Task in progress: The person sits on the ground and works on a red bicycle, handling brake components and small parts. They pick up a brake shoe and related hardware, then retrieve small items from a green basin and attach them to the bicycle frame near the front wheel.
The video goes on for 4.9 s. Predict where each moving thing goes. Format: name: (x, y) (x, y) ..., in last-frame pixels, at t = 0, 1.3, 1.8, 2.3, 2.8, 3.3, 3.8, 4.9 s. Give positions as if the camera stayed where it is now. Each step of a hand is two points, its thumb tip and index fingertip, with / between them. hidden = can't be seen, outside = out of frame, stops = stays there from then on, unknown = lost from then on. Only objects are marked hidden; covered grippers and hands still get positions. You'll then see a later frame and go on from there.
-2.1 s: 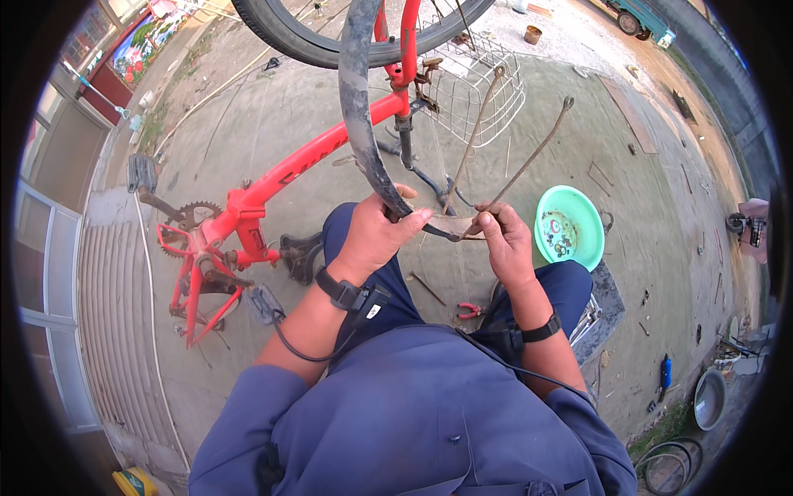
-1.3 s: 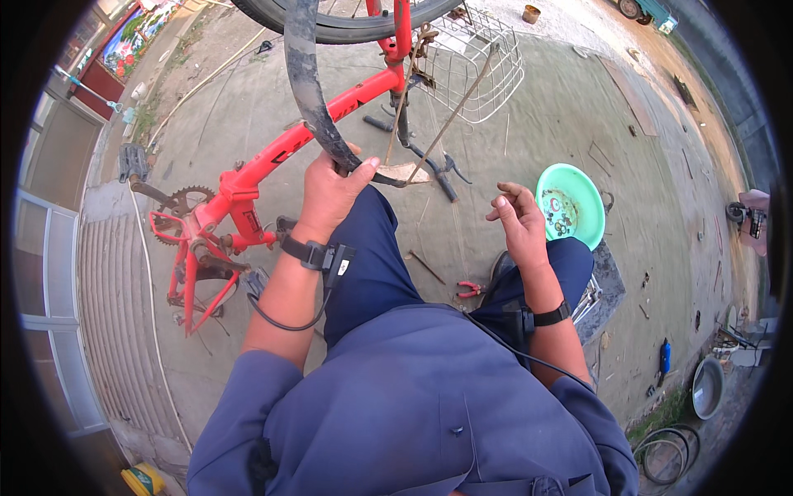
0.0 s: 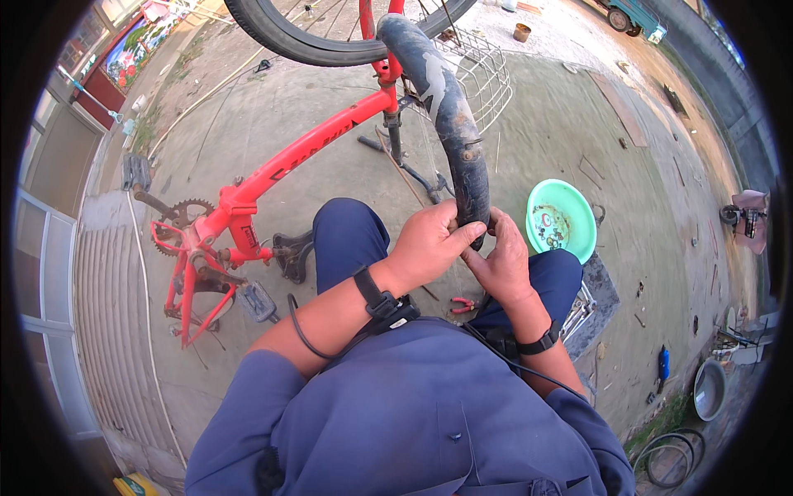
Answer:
rusty bicycle mudguard with wire stays: (454, 118) (494, 154) (479, 161) (462, 160) (392, 150) (351, 174) (343, 164) (328, 159)
left hand: (479, 226)/(477, 220) (386, 242)/(386, 244) (388, 252)/(394, 255) (386, 256)/(388, 267) (317, 250)/(321, 253) (277, 249)/(280, 255) (241, 246)/(243, 252) (222, 221)/(222, 229)
right hand: (464, 242)/(482, 212) (461, 218)/(458, 196) (451, 220)/(447, 199) (436, 217)/(430, 193) (400, 205)/(395, 190) (420, 208)/(413, 197) (305, 208)/(306, 164) (281, 183)/(277, 188)

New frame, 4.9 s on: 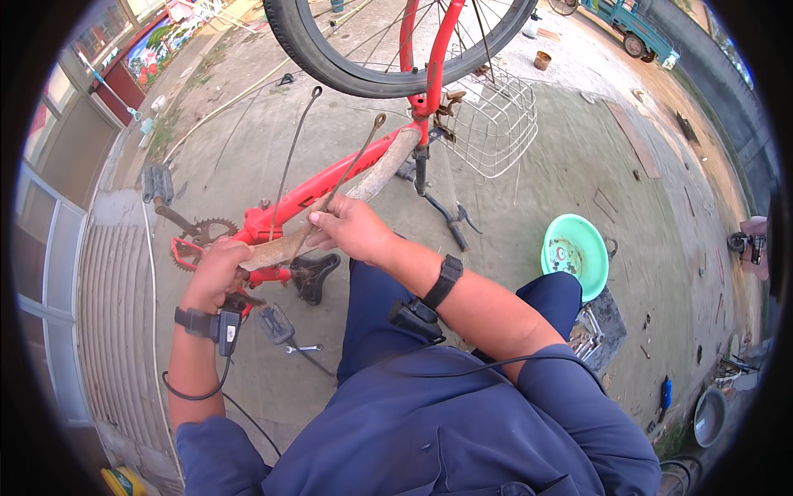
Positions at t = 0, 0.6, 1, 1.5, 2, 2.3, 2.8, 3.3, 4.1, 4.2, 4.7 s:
rusty bicycle mudguard with wire stays: (361, 192) (307, 199) (309, 196) (291, 148) (325, 119) (331, 114) (340, 111) (354, 108) (381, 104) stops
left hand: (247, 245)/(247, 253) (194, 167)/(202, 198) (248, 181)/(257, 175) (249, 145)/(241, 138) (274, 109)/(265, 103) (280, 95)/(269, 92) (272, 89)/(262, 88) (287, 99)/(283, 98) (341, 104)/(337, 113) (342, 104)/(338, 115) (342, 103)/(333, 125)
right hand: (313, 213)/(308, 217) (284, 153)/(281, 160) (268, 127)/(266, 133) (285, 91)/(278, 98) (450, 197)/(443, 193) (502, 246)/(496, 241) (509, 256)/(503, 254) (502, 255)/(497, 252) stops

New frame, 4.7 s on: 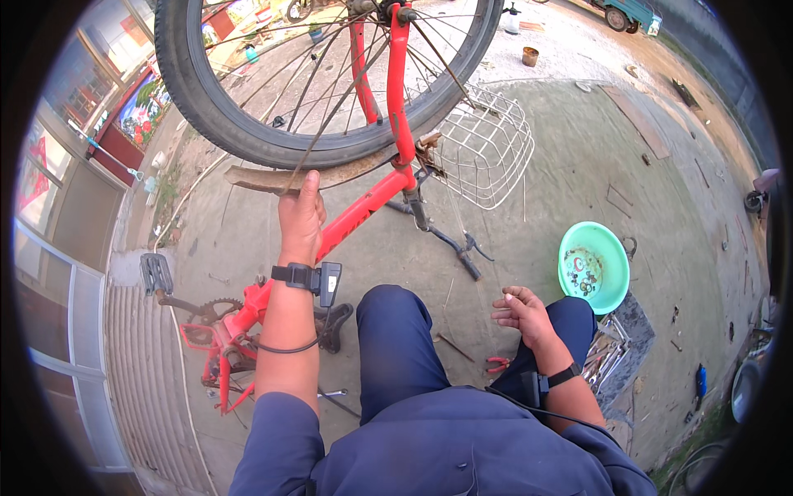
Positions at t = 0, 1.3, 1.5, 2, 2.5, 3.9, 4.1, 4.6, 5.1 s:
small rusty bolt with nut: (506, 293) (506, 292) (490, 297) (466, 298) (426, 268) (443, 222) stops
left hand: (312, 171)/(309, 194) (352, 202)/(350, 195) (387, 255)/(395, 241) (456, 308)/(466, 283) (426, 275)/(424, 250) (369, 165)/(363, 149) stops
right hand: (509, 295)/(504, 292) (510, 296)/(505, 292) (494, 299)/(488, 295) (468, 295)/(451, 300) (435, 262)/(426, 266) (450, 217)/(440, 223) (450, 218)/(440, 223) unknown

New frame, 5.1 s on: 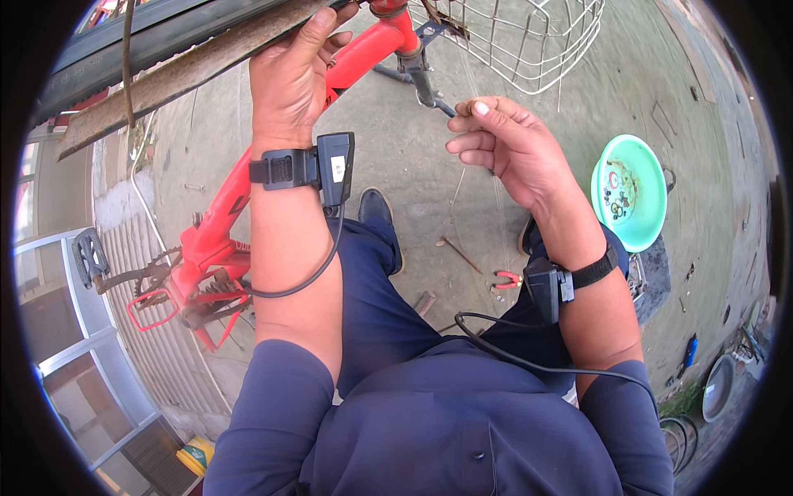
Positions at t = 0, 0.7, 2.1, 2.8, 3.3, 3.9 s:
small rusty bolt with nut: (466, 108) (464, 111) (447, 115) (436, 140) (443, 133) (444, 126)
left hand: (324, 15)/outside (317, 16)/(321, 5) (330, 96)/(323, 74) (445, 149)/(446, 130) (370, 69)/(365, 61) (354, 24)/(347, 22)
right hand: (479, 104)/(460, 110) (477, 106)/(460, 113) (463, 108)/(445, 115) (455, 129)/(438, 139) (459, 127)/(436, 135) (461, 123)/(437, 128)

